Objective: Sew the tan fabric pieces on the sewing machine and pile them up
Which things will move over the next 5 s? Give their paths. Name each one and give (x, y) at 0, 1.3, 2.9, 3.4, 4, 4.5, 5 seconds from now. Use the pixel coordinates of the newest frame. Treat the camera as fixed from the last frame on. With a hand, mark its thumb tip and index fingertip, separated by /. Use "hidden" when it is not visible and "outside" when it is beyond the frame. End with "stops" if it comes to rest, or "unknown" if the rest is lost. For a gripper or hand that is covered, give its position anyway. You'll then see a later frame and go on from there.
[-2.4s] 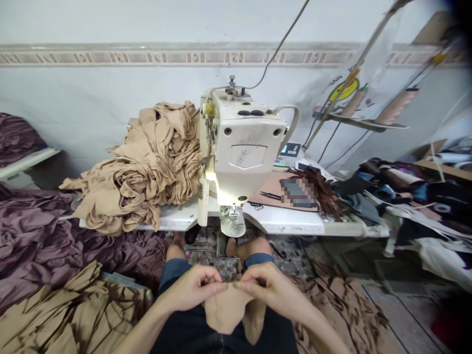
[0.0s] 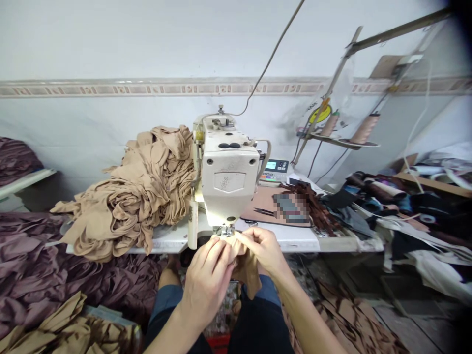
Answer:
tan fabric piece: (242, 261) (222, 262) hidden hidden hidden hidden hidden
tan fabric piece: hidden hidden hidden (93, 230) outside (209, 329) (225, 329)
left hand: (226, 262)/(233, 247) (207, 240)/(215, 248) (125, 253)/(136, 238) (85, 226)/(80, 222) (169, 294)/(172, 304) (198, 314)/(197, 314) (224, 349)/(221, 342)
right hand: (234, 233)/(242, 244) (242, 248)/(233, 262) unknown

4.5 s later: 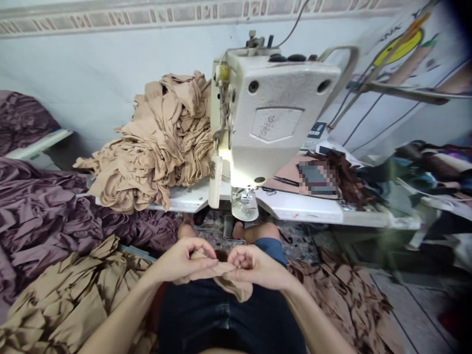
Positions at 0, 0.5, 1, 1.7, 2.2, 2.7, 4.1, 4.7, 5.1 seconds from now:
tan fabric piece: (225, 275) (240, 277) (237, 266) (244, 239) (251, 221) (243, 224) (239, 292) (237, 260) (247, 250)
left hand: (216, 263)/(214, 263) (238, 290)/(235, 285) (232, 254)/(234, 244) (232, 216)/(227, 230) (237, 197)/(231, 199) (227, 202)/(223, 205) (239, 294)/(233, 294) (226, 245)/(234, 243) (228, 227)/(232, 238)
right hand: (229, 283)/(233, 272) (232, 273)/(237, 281) (249, 248)/(254, 258) (261, 217)/(263, 227) (267, 199)/(269, 210) (266, 209)/(264, 219) (252, 294)/(253, 286) (250, 244)/(255, 257) (263, 227)/(263, 240)

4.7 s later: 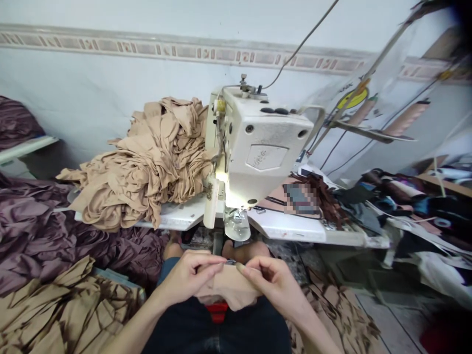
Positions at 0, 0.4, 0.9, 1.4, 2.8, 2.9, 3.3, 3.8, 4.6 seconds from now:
tan fabric piece: (230, 284) (241, 273) (243, 255) (246, 245) hidden hidden hidden hidden hidden
tan fabric piece: hidden hidden hidden hidden hidden hidden (159, 159) (206, 271) (248, 284)
left hand: (219, 267)/(227, 265) (221, 248)/(225, 260) (229, 226)/(221, 233) (236, 213)/(226, 214) (160, 211)/(163, 210) (159, 201)/(160, 193) (170, 149)/(161, 160) (194, 258)/(183, 261) (233, 284)/(230, 285)
right hand: (243, 267)/(248, 281) (256, 248)/(257, 261) (259, 227)/(259, 238) (263, 219)/(260, 227) unknown

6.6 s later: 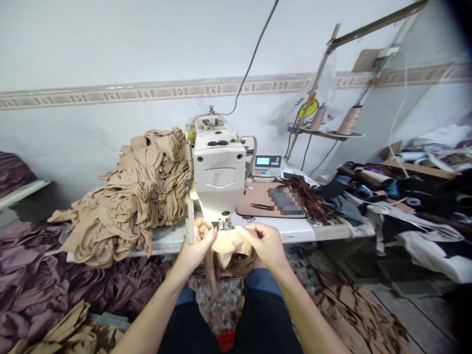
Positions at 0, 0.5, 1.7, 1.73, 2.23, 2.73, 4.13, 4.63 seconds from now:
tan fabric piece: (229, 251) (216, 260) (233, 335) (233, 328) (226, 294) (230, 266) hidden hidden
left hand: (219, 227)/(211, 230) (197, 252)/(194, 256) (233, 317)/(228, 323) (231, 309)/(226, 317) (214, 269)/(219, 273) (215, 236)/(209, 240) (148, 195)/(149, 184) (125, 225)/(125, 228)
right hand: (237, 227)/(244, 238) (250, 259)/(246, 265) (236, 311)/(253, 330) (237, 304)/(250, 325) (237, 267)/(238, 278) (240, 236)/(242, 246) unknown

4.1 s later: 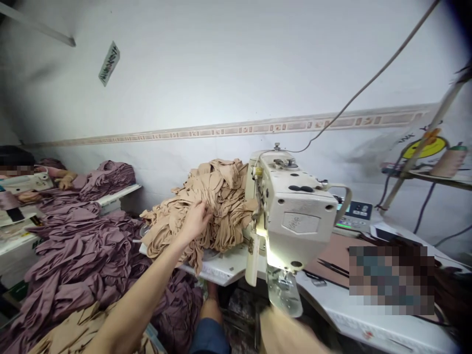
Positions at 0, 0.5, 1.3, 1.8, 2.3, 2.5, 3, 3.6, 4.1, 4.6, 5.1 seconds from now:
tan fabric piece: hidden (188, 236) outside outside outside outside outside outside outside outside outside
left hand: (209, 213)/(212, 203) (190, 235)/(189, 238) (250, 321)/(238, 332) outside outside outside outside outside outside outside outside

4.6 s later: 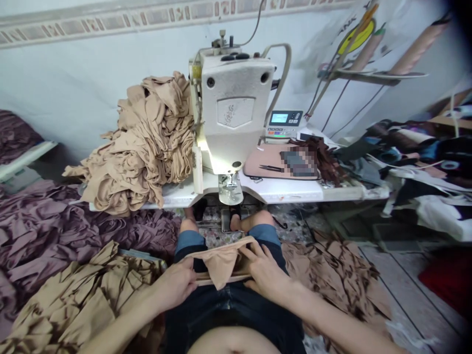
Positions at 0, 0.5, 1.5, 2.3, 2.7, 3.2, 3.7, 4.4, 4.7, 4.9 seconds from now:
tan fabric piece: (221, 264) (221, 274) (230, 225) (235, 212) (222, 217) (224, 226) (239, 283) (226, 240) (230, 227) (232, 221)
left hand: (195, 285)/(195, 292) (222, 268)/(213, 286) (218, 204)/(217, 211) (224, 182)/(216, 186) (203, 207)/(200, 212) (211, 225)/(210, 239) (243, 279)/(234, 279) (217, 220)/(223, 229) (220, 204)/(219, 214) (221, 194)/(214, 199)
right hand: (248, 281)/(241, 267) (226, 299)/(227, 279) (238, 201)/(241, 210) (245, 186)/(250, 197) (251, 215)/(250, 226) (221, 222)/(222, 230) (232, 287)/(260, 285) (240, 221)/(242, 233) (242, 200)/(245, 211) (243, 192)/(247, 204)

